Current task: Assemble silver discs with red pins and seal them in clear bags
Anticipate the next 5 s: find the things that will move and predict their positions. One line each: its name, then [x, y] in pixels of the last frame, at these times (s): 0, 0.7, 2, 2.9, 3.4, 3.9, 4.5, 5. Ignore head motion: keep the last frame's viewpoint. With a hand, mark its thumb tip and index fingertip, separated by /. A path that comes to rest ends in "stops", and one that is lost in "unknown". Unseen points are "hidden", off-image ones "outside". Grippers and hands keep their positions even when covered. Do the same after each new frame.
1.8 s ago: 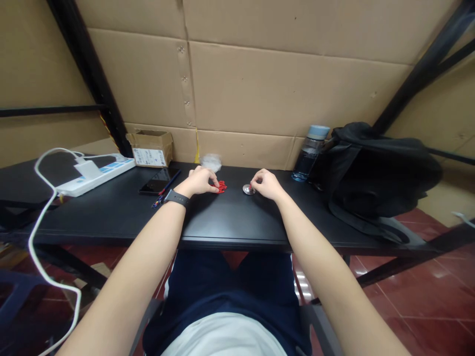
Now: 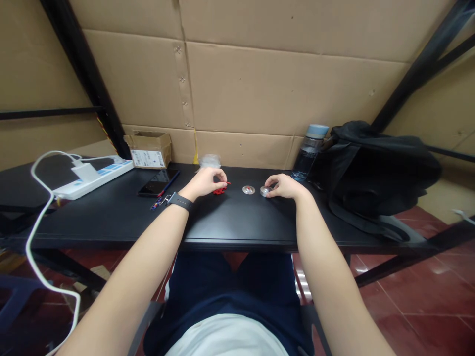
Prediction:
silver disc: [265, 191] [265, 191] [265, 191] [265, 189] [263, 183] [241, 174] [240, 175] [242, 178]
red pin: [226, 183] [227, 184] [230, 185] [230, 185] [230, 184] [237, 174] [238, 175] [240, 178]
left hand: [227, 184]/[225, 183] [228, 184]/[228, 185] [231, 184]/[231, 184] [231, 185]/[231, 185] [231, 185]/[231, 185] [237, 175]/[237, 175] stops
right hand: [267, 197]/[266, 189] [268, 196]/[266, 189] [268, 197]/[267, 189] [268, 194]/[265, 187] [264, 190]/[263, 182] [240, 183]/[244, 170] [239, 183]/[244, 175] [242, 179]/[241, 180]

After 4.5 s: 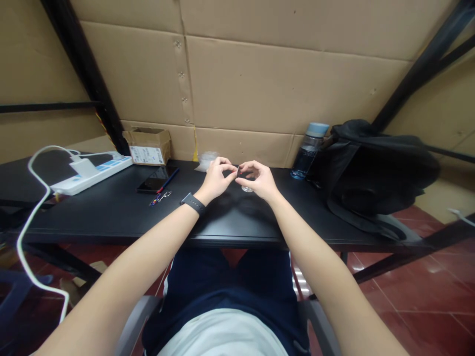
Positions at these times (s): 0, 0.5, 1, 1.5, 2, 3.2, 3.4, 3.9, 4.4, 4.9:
silver disc: [239, 172] [240, 176] [239, 183] [241, 189] [239, 197] stops
red pin: [237, 172] [239, 176] [238, 181] [239, 185] [240, 193] stops
small clear plastic bag: hidden hidden hidden hidden hidden hidden [214, 161] [247, 172] [245, 177] [245, 177]
left hand: [236, 173]/[237, 173] [238, 175]/[237, 175] [238, 176]/[238, 175] [241, 191]/[238, 187] [236, 190]/[236, 189] [205, 171]/[209, 168] [209, 167]/[216, 161] [236, 186]/[243, 189] [241, 193]/[245, 190] [242, 191]/[246, 192]
right hand: [238, 180]/[243, 173] [241, 176]/[240, 177] [241, 183]/[240, 184] [241, 183]/[241, 185] [241, 188]/[241, 190] [246, 185]/[245, 185] [247, 186]/[244, 181] [247, 188]/[247, 186] [252, 187]/[252, 188] [255, 186]/[253, 189]

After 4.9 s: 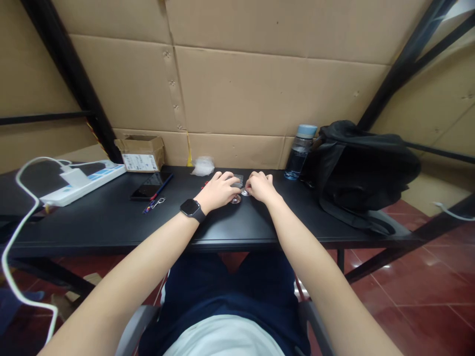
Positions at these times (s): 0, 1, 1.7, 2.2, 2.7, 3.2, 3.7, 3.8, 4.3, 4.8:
silver disc: [245, 193] [234, 176] [232, 179] [233, 178] [240, 183] [240, 188] stops
red pin: [246, 189] [237, 176] [237, 177] [236, 178] hidden hidden hidden hidden hidden hidden
silver disc: [236, 200] [232, 176] [231, 179] [232, 178] [238, 184] [239, 189] stops
red pin: [237, 197] [229, 176] [229, 178] [228, 178] hidden hidden hidden hidden hidden hidden
small clear plastic bag: [237, 180] [237, 180] [237, 180] [237, 180] [237, 180] [229, 180] stops
left hand: [236, 195]/[240, 195] [229, 176]/[228, 177] [228, 176]/[228, 177] [222, 177]/[223, 178] [228, 193]/[230, 188] [233, 199]/[232, 195] [230, 202]/[235, 195] stops
right hand: [249, 189]/[247, 192] [237, 175]/[237, 176] [233, 179]/[231, 168] [231, 186]/[229, 171] [243, 192]/[236, 174] [243, 196]/[238, 182] [243, 199]/[239, 189] [242, 199]/[240, 190] [238, 197]/[241, 193] [241, 193]/[243, 186]

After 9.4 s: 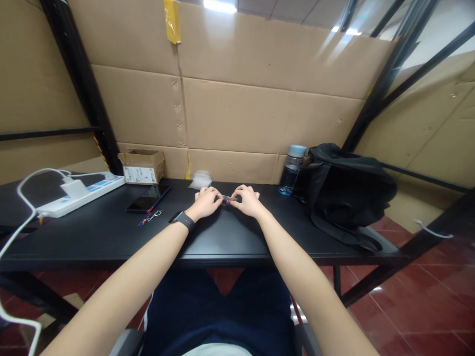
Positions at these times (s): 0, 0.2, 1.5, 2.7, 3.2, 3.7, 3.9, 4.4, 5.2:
small clear plastic bag: [227, 200] [228, 201] [226, 184] [222, 183] stops
left hand: [222, 199]/[220, 201] [222, 199]/[220, 202] [230, 189]/[230, 187] [204, 198]/[208, 197] [203, 196]/[206, 194] [206, 199]/[206, 199] [207, 199]/[206, 198] [206, 199]/[205, 199] [208, 195]/[206, 196]
right hand: [230, 203]/[232, 202] [230, 202]/[234, 203] [245, 199]/[244, 198] [249, 206]/[248, 197] [245, 203]/[245, 195] [245, 202]/[245, 195] [244, 203]/[245, 196] stops

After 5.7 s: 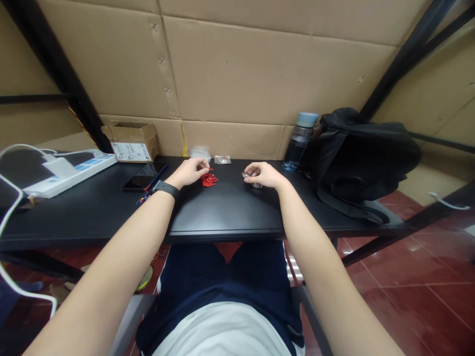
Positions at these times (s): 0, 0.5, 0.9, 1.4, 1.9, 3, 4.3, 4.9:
silver disc: [246, 175] [247, 169] [229, 165] [228, 168] [228, 167] [230, 169] [233, 189] [233, 189]
red pin: [210, 168] [213, 171] [225, 169] [226, 169] [227, 168] [229, 168] [234, 184] [234, 184]
left hand: [209, 170]/[208, 169] [213, 172]/[212, 171] [225, 169]/[224, 170] [230, 169]/[228, 171] [229, 168]/[228, 171] [228, 172]/[228, 174] [210, 174]/[210, 174] [202, 169]/[202, 169]
right hand: [246, 181]/[246, 173] [246, 176]/[245, 167] [230, 174]/[232, 157] [227, 177]/[229, 161] [227, 177]/[229, 161] [231, 175]/[230, 165] [249, 182]/[247, 174] [256, 185]/[254, 176]

